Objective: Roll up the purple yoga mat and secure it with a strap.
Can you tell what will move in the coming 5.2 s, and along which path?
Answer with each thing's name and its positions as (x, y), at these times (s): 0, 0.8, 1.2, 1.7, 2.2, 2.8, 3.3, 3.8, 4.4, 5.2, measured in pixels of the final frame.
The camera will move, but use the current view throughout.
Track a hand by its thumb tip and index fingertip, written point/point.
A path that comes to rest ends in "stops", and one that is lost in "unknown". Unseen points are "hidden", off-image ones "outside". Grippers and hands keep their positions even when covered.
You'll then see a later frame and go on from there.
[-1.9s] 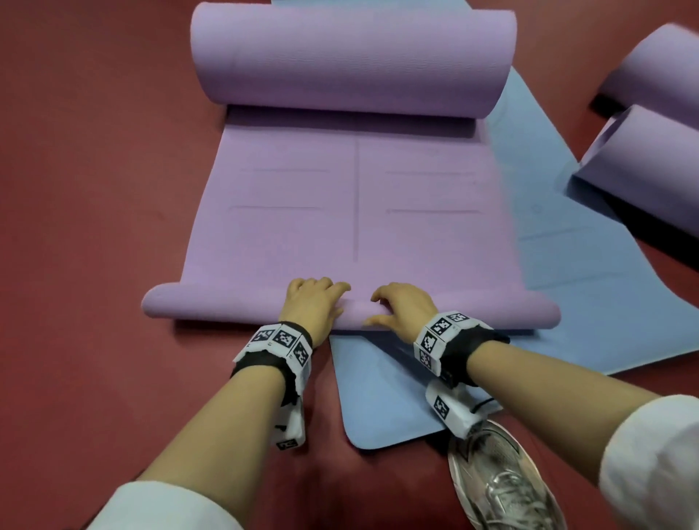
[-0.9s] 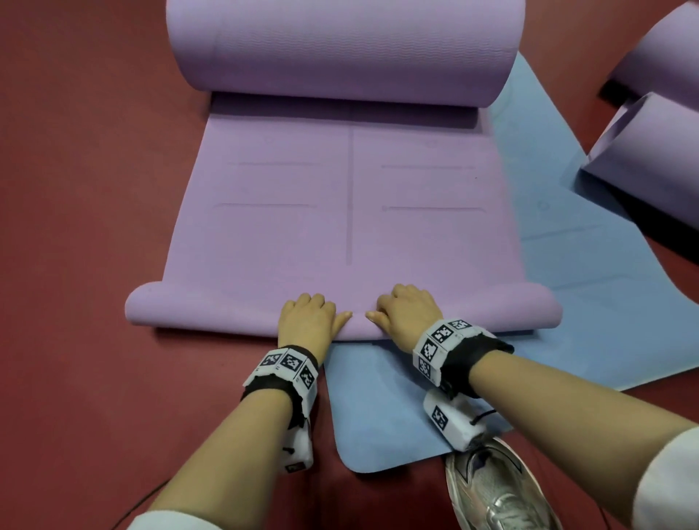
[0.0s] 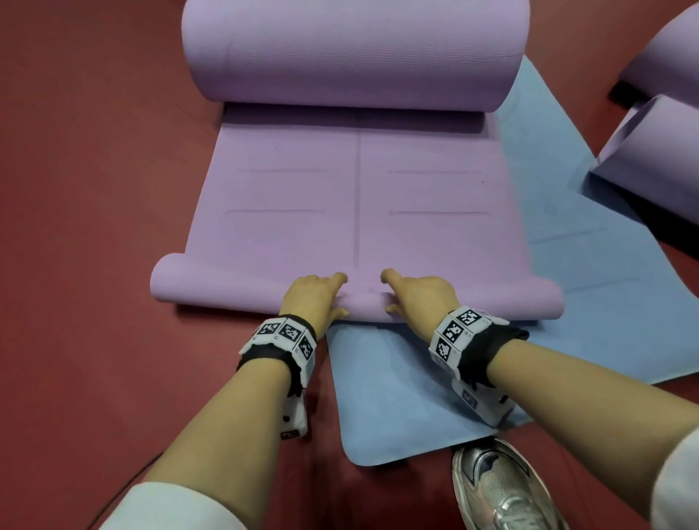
purple yoga mat: (356, 180) (358, 176) (357, 172) (355, 168) (355, 163) (354, 156) (354, 150) (356, 128) (356, 126) (360, 118)
left hand: (348, 302)/(343, 274) (349, 291)/(341, 267) (345, 285)/(342, 262) (335, 276)/(336, 273) (340, 257)/(337, 237) (346, 256)/(338, 216) (350, 254)/(339, 215) (347, 222)/(341, 204) (367, 227)/(338, 187) (362, 205)/(340, 170)
right hand: (389, 296)/(390, 273) (405, 284)/(388, 277) (395, 280)/(394, 270) (396, 269)/(393, 264) (398, 242)/(397, 237) (414, 259)/(405, 244) (399, 244)/(398, 217) (404, 234)/(404, 211) (390, 235)/(406, 202) (398, 205)/(407, 178)

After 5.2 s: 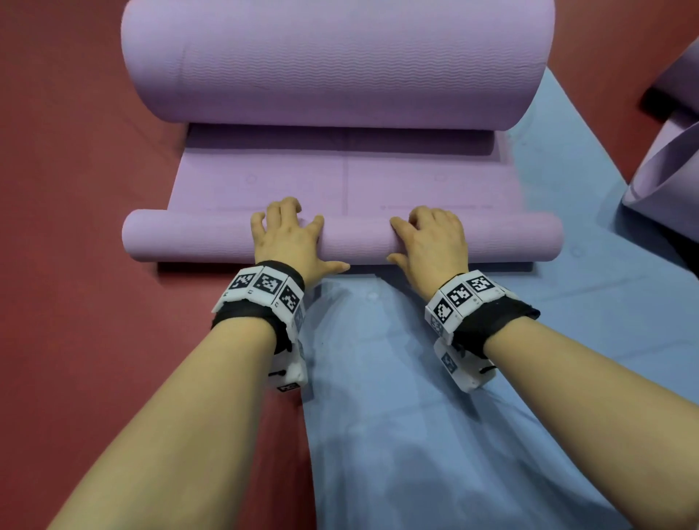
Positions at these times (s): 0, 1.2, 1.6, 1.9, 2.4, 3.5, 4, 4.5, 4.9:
purple yoga mat: (343, 153) (345, 139) (340, 151) (337, 204) (340, 249) (339, 219) (338, 209) (342, 267) (334, 214)
left hand: (348, 261)/(321, 215) (333, 236)/(322, 177) (316, 251)/(309, 221) (353, 294)/(336, 263) (355, 333)/(337, 298) (345, 296)/(314, 264) (319, 315)/(305, 270) (355, 299)/(317, 305) (335, 369)/(300, 291)
right hand: (392, 257)/(403, 223) (390, 233)/(394, 190) (389, 245)/(389, 212) (414, 292)/(411, 246) (405, 340)/(403, 287) (380, 307)/(394, 247) (391, 287)/(390, 250) (397, 355)/(395, 308) (395, 343)/(391, 299)

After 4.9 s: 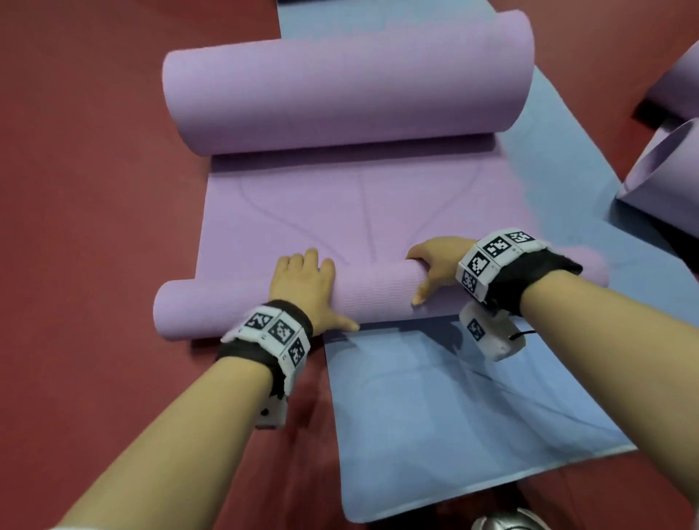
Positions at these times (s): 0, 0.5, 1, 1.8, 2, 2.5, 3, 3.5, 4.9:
purple yoga mat: (360, 191) (359, 188) (358, 186) (360, 174) (359, 164) (356, 156) (360, 211) (365, 215) (355, 203)
left hand: (358, 324)/(328, 259) (341, 317)/(328, 276) (347, 285)/(336, 224) (354, 266)/(340, 223) (352, 235)/(340, 194) (364, 248)/(334, 193) (357, 305)/(332, 262) (351, 286)/(325, 254) (349, 317)/(345, 254)
right hand: (411, 303)/(407, 270) (401, 313)/(396, 267) (393, 276)/(392, 239) (384, 246)/(410, 226) (376, 236)/(404, 188) (395, 248)/(400, 183) (405, 306)/(405, 246) (395, 280)/(413, 231) (404, 313)/(398, 252)

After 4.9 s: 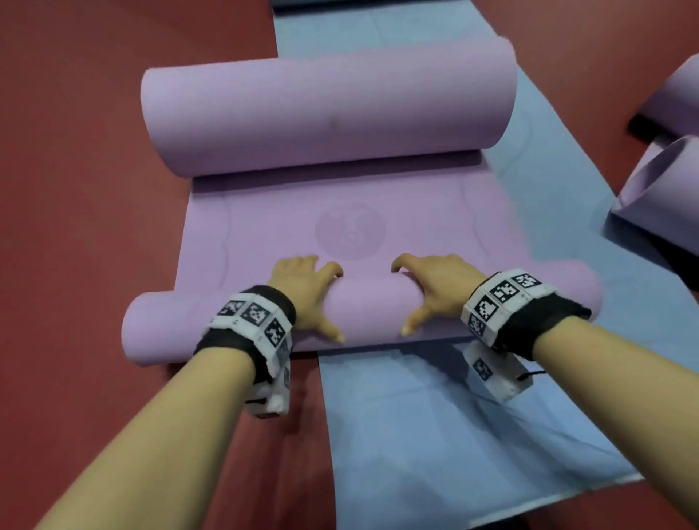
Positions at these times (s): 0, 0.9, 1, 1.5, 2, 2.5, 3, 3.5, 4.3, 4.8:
purple yoga mat: (349, 219) (348, 210) (348, 205) (349, 197) (341, 256) (328, 210) (330, 250) (333, 253) (324, 263) (315, 237)
left hand: (343, 335)/(340, 270) (351, 277)/(327, 232) (346, 263)/(325, 224) (339, 288)/(326, 233) (366, 307)/(335, 297) (356, 295)/(320, 254) (340, 357)/(317, 298) (328, 339)/(294, 266) (301, 250)/(271, 212) (315, 349)/(300, 263)
right hand: (400, 331)/(393, 268) (379, 275)/(398, 224) (377, 261)/(400, 219) (384, 285)/(391, 226) (401, 338)/(394, 295) (386, 291)/(394, 242) (373, 352)/(373, 291) (370, 332)/(375, 261) (364, 342)/(367, 287) (344, 342)/(359, 268)

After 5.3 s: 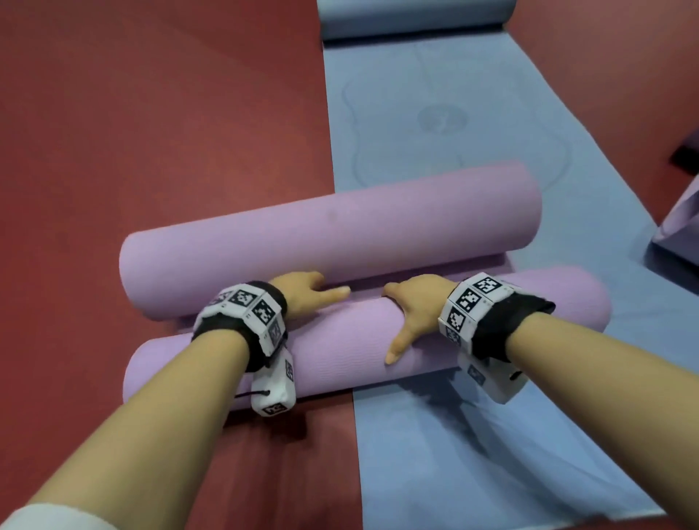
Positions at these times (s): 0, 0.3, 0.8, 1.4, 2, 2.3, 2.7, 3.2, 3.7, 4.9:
purple yoga mat: (355, 295) (346, 258) (353, 281) (351, 274) (345, 256) (343, 243) (337, 237) (343, 221) (340, 210) (331, 333)
left hand: (356, 290)/(331, 281) (367, 327)/(335, 274) (358, 339)/(328, 282) (354, 264)/(323, 263) (323, 241)/(301, 228) (319, 230)/(301, 209) (315, 211)/(298, 195) (310, 202)/(296, 190) (326, 214)/(300, 191) (317, 309)/(281, 309)
right hand: (385, 358)/(388, 304) (375, 323)/(387, 277) (382, 334)/(388, 272) (382, 338)/(382, 265) (362, 294)/(375, 242) (354, 296)/(365, 227) (348, 293)/(354, 217) (342, 270)/(353, 211) (342, 259)/(354, 192) (357, 396)/(350, 313)

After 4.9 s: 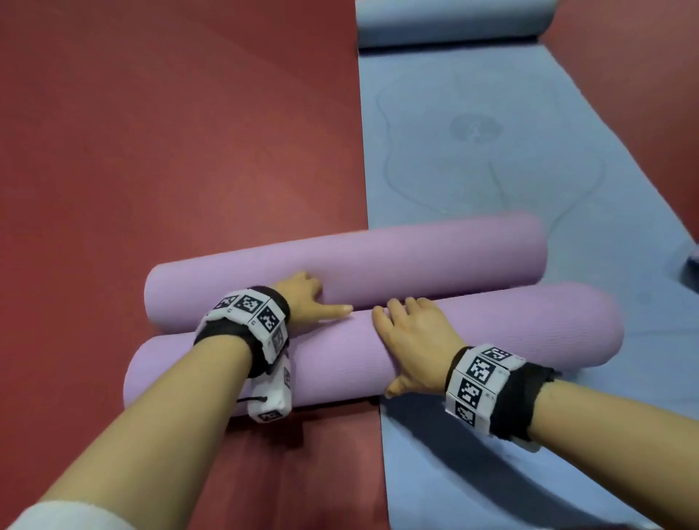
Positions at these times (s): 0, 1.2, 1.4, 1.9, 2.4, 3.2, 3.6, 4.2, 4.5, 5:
purple yoga mat: (363, 328) (356, 275) (353, 312) (357, 297) (353, 279) (353, 255) (354, 262) (355, 276) (360, 280) (335, 336)
left hand: (351, 304)/(313, 302) (338, 322)/(326, 253) (337, 337)/(325, 295) (335, 259)/(305, 222) (337, 324)/(304, 239) (329, 288)/(316, 214) (335, 298)/(319, 208) (346, 308)/(325, 234) (360, 317)/(344, 230) (388, 318)/(330, 269)
right hand: (386, 390)/(382, 310) (377, 314)/(366, 252) (367, 356)/(361, 290) (359, 339)/(358, 280) (368, 341)/(366, 253) (339, 267)/(367, 216) (341, 282)/(367, 229) (349, 313)/(343, 234) (403, 318)/(381, 229) (414, 295)/(425, 234)

